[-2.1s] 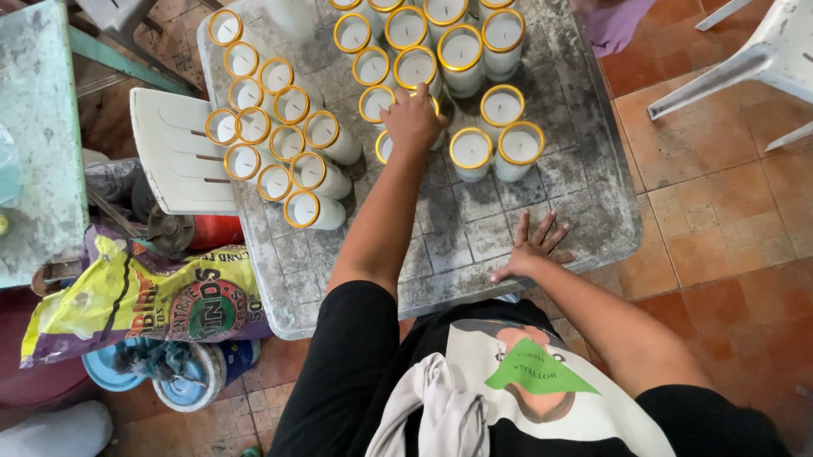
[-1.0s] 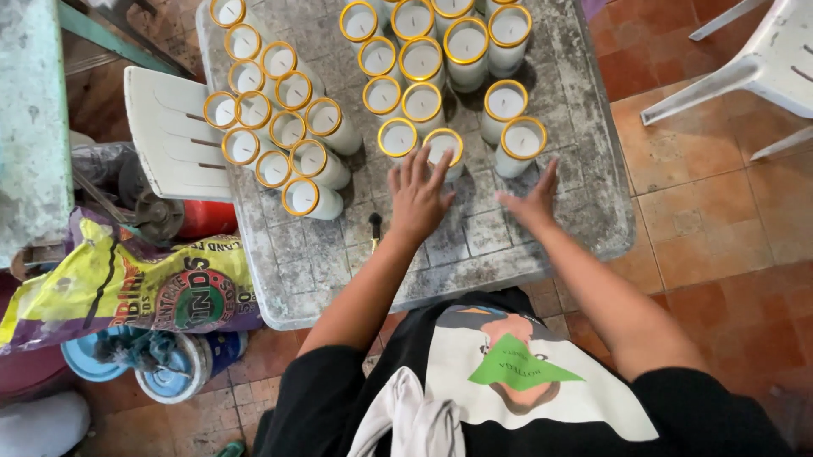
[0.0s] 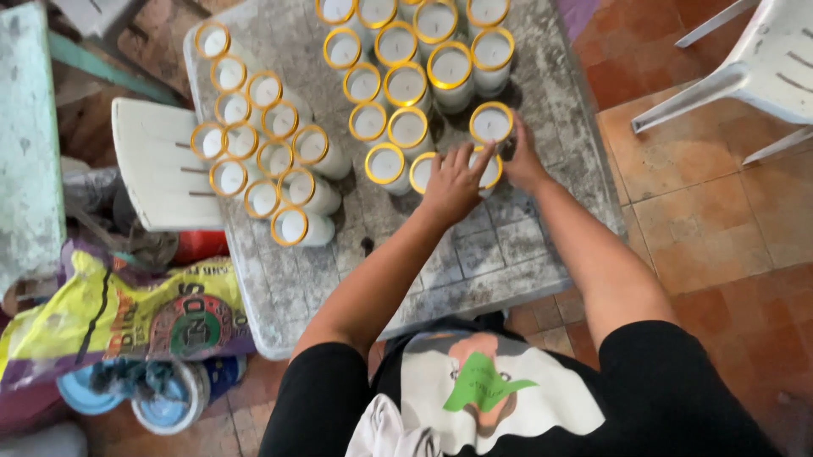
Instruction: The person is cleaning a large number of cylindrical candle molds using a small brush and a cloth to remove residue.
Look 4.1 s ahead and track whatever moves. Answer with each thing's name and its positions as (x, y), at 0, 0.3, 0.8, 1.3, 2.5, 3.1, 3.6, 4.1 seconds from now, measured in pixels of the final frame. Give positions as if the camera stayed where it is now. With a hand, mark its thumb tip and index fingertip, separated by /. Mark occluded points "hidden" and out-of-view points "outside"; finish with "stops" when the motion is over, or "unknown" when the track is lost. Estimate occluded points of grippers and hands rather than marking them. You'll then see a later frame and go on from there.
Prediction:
gold-rimmed white glass candle: (485, 170) (483, 168) (460, 117) stops
gold-rimmed white glass candle: (492, 127) (501, 123) (491, 155) (474, 160) stops
gold-rimmed white glass candle: hidden hidden hidden hidden outside outside outside (385, 8)
left hand: (479, 198)/(492, 142) (479, 191)/(489, 146) (461, 142)/(458, 97) (374, 168)/(355, 160) (402, 64)/(404, 48) outside unknown
right hand: (486, 163)/(513, 112) (481, 151)/(505, 101) (474, 184)/(498, 136) (500, 172)/(518, 131) (516, 223)/(532, 193) (516, 221)/(533, 191) (509, 226)/(527, 196) (516, 220)/(531, 193)

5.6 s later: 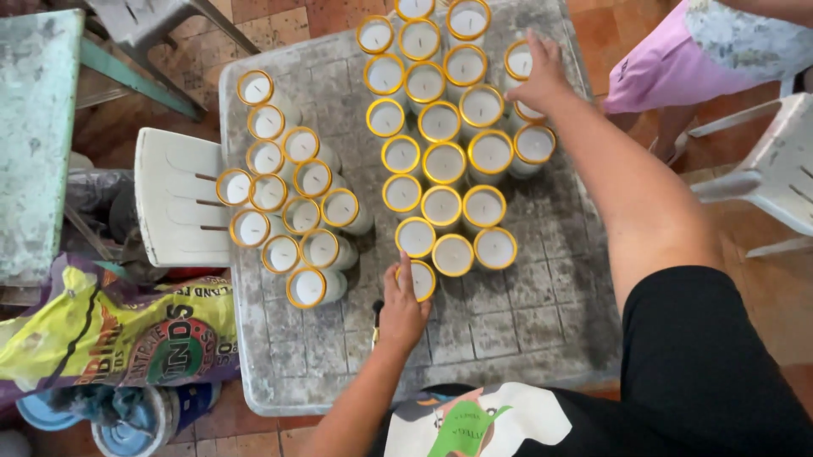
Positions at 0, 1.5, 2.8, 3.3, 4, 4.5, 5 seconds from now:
gold-rimmed white glass candle: (521, 65) (522, 209) stops
gold-rimmed white glass candle: (528, 109) hidden (585, 236) (537, 253) stops
gold-rimmed white glass candle: (531, 150) (531, 150) (531, 150) (531, 150) (536, 109) (690, 247) (477, 311)
left hand: (428, 301)/(403, 254) (428, 298)/(398, 256) (428, 301)/(400, 256) (429, 300)/(398, 257) (431, 301)/(406, 256) (430, 297)/(403, 256) (437, 303)/(387, 260)
right hand: (507, 95)/(533, 30) (516, 232)/(530, 187) (571, 255)/(610, 214) (519, 279)/(547, 232) (517, 122)/(557, 86) (670, 250)/(749, 230) (467, 335)/(493, 289)

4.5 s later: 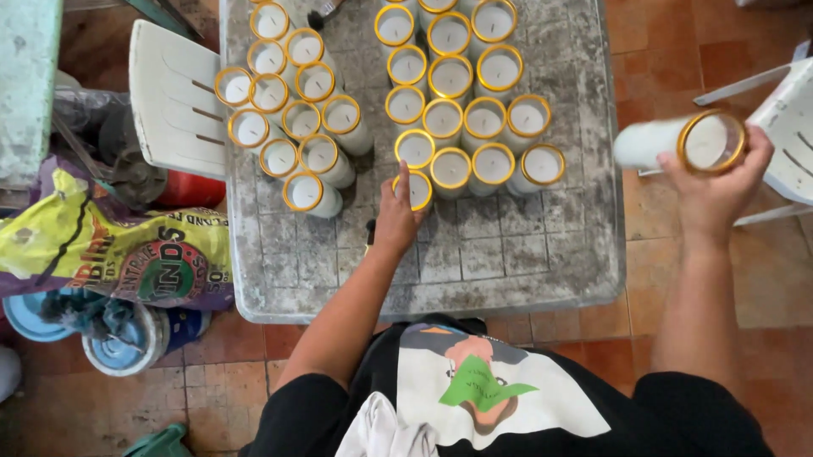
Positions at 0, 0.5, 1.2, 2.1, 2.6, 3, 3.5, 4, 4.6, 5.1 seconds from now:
gold-rimmed white glass candle: (681, 143) (468, 226) (436, 220) stops
small yellow-handled brush: (370, 237) (370, 237) (370, 237) (342, 266) (264, 234) (269, 232) (271, 231) (278, 227) (268, 230) (268, 230)
brown-handled brush with black bristles: (324, 11) (324, 11) (324, 11) (324, 11) (324, 11) (324, 11) (346, 13) (315, 115) (267, 276) (201, 290)
left hand: (424, 211)/(401, 163) (431, 214)/(385, 165) (414, 232)/(375, 197) (331, 283)/(326, 281) (259, 250)/(256, 252) (265, 250)/(258, 251) (267, 252)/(260, 252) (274, 246)/(270, 248) (251, 295)/(261, 278) (196, 316)/(205, 303)
right hand: (661, 155)/(739, 126) (457, 243)/(486, 199) (450, 252)/(501, 207) (387, 313)/(391, 286) (313, 93)/(309, 67) (325, 23)/(311, 6) (327, 31)/(318, 22) unknown

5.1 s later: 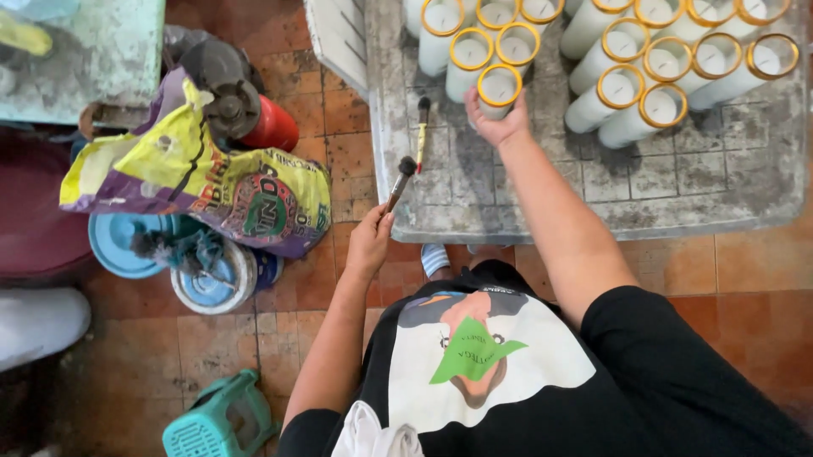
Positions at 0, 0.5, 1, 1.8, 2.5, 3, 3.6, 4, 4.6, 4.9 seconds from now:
gold-rimmed white glass candle: (497, 93) (468, 155) (295, 149) (362, 120) (351, 86) (329, 64) (343, 86) (430, 56) (433, 74) (433, 72)
brown-handled brush with black bristles: (396, 188) (376, 196) (291, 218) (332, 161) (322, 163) (327, 178) (325, 163) (335, 176) (392, 111) (409, 124)
left hand: (389, 216)/(390, 206) (366, 228)/(369, 217) (304, 247)/(300, 233) (334, 201)/(328, 177) (326, 197)/(322, 169) (320, 211)/(324, 188) (318, 198)/(313, 171) (335, 215)/(327, 195) (388, 153)/(393, 127) (398, 165)/(401, 135)
right hand: (524, 84)/(483, 87) (477, 143)/(454, 149) (315, 188)/(310, 128) (359, 97)/(340, 121) (336, 100)/(344, 101) (306, 112)/(324, 53) (339, 147)/(355, 72) (448, 28)/(411, 49) (449, 47)/(411, 69) (445, 47)/(414, 67)

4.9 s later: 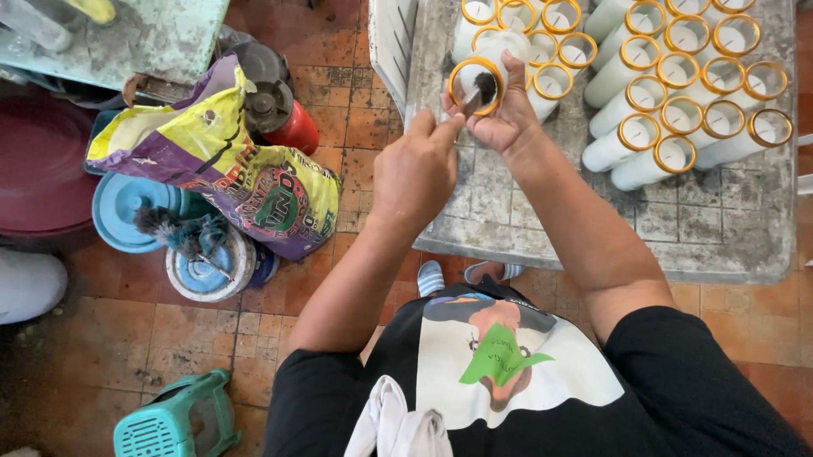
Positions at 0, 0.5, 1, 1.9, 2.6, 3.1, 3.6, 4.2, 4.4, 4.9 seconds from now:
gold-rimmed white glass candle: (486, 74) (488, 73) (488, 57) (344, 132) (690, 225) (709, 176) (766, 163) (560, 96) (511, 68) (363, 39)
brown-handled brush with black bristles: (471, 103) (471, 106) (449, 105) hidden (442, 142) (476, 148) (640, 166) (539, 114) (465, 108) (283, 123)
left hand: (450, 143)/(458, 116) (451, 127)/(454, 130) (408, 141)/(425, 112) (310, 165)/(318, 170) (430, 158)/(435, 148) (465, 165)/(466, 155) (604, 196)/(625, 169) (513, 151)/(540, 125) (450, 161)/(456, 125) (306, 177)/(285, 145)
right hand: (503, 52)/(469, 69) (507, 49)/(475, 63) (490, 47)/(460, 64) (359, 162)/(361, 88) (717, 215)/(673, 212) (733, 170)/(688, 165) (805, 144)/(744, 147) (577, 64)/(538, 81) (507, 62)/(505, 68) (347, 103)/(396, 14)

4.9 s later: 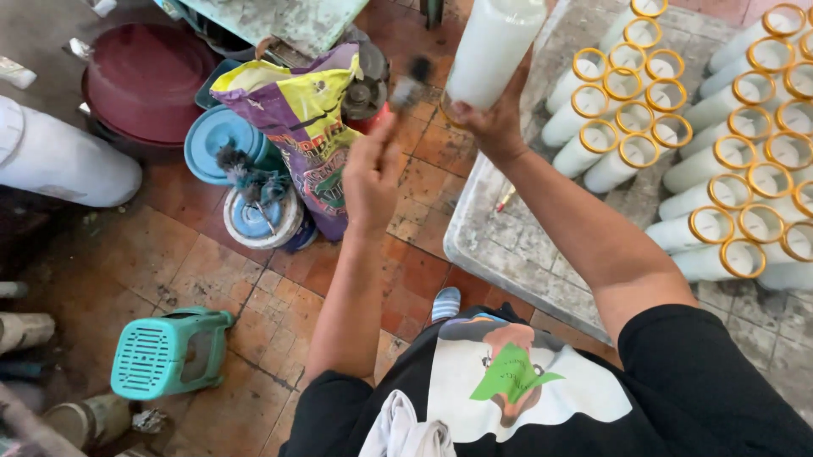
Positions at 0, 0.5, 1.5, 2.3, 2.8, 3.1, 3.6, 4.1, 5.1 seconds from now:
gold-rimmed white glass candle: (493, 53) (500, 63) (613, 222) (655, 206) (668, 196) stops
gold-rimmed white glass candle: (621, 163) (621, 163) (621, 163) (621, 163) (621, 163) (628, 157) (619, 182) (579, 211) (515, 33)
brown-handled brush with black bristles: (401, 99) (414, 128) (488, 197) (550, 197) (547, 190) (532, 189) (507, 191) (503, 189) (437, 108)
left hand: (401, 151)/(395, 118) (396, 166)/(398, 141) (462, 212)/(475, 195) (527, 208)/(537, 194) (528, 204)/(538, 187) (513, 203)/(522, 188) (492, 205)/(498, 189) (481, 205)/(490, 189) (427, 138)/(426, 114)
right hand: (457, 102)/(528, 42) (527, 41)/(480, 58) (636, 220)/(605, 208) (652, 220)/(651, 197) (637, 218)/(630, 195) (642, 175)/(588, 177) (626, 182)/(597, 185) (600, 200)/(575, 199) (495, 55)/(518, 34)

